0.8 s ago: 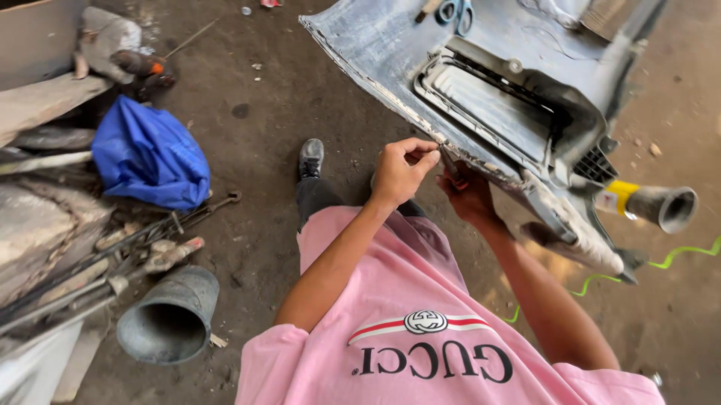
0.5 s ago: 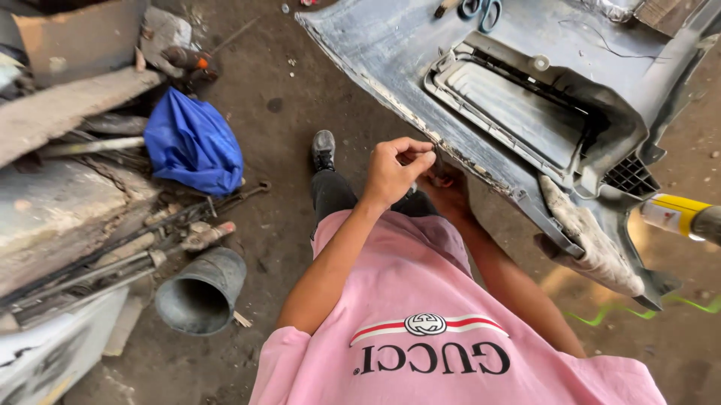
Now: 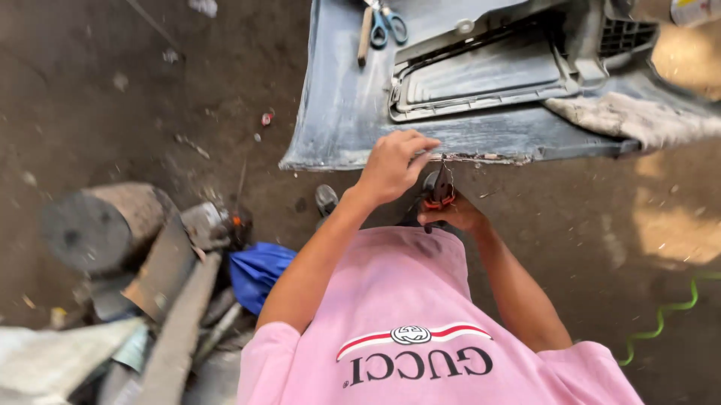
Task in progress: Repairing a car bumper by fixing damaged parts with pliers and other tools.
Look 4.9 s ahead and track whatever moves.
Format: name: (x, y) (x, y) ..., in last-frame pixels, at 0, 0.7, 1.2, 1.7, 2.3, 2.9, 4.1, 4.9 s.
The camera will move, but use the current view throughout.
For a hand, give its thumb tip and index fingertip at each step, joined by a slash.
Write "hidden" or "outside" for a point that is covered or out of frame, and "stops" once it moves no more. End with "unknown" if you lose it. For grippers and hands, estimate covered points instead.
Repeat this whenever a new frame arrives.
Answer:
red-handled needle-nose pliers: (439, 196) (402, 193) (404, 215) (442, 215) (467, 223) (471, 220) (472, 216) (478, 217)
left hand: (434, 156)/(438, 144) (465, 141)/(467, 138) (470, 140)/(468, 139) (440, 146)/(453, 143) (445, 145)/(452, 142) stops
right hand: (420, 216)/(426, 209) (392, 218)/(382, 206) (395, 223)/(413, 211) (438, 223)/(458, 205) (467, 222)/(492, 209) (472, 219)/(496, 204) (478, 219)/(500, 199) (482, 218)/(506, 198)

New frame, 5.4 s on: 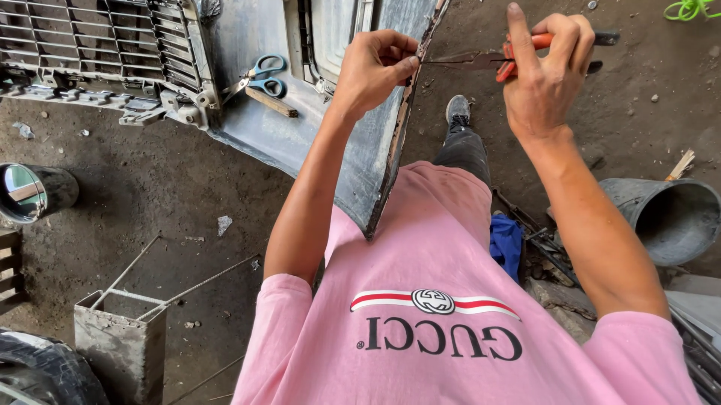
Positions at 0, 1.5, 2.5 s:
red-handled needle-nose pliers: (518, 56) (511, 52) (501, 68)
right hand: (522, 47)/(516, 16) (521, 43)/(509, 12) (519, 75)/(515, 64)

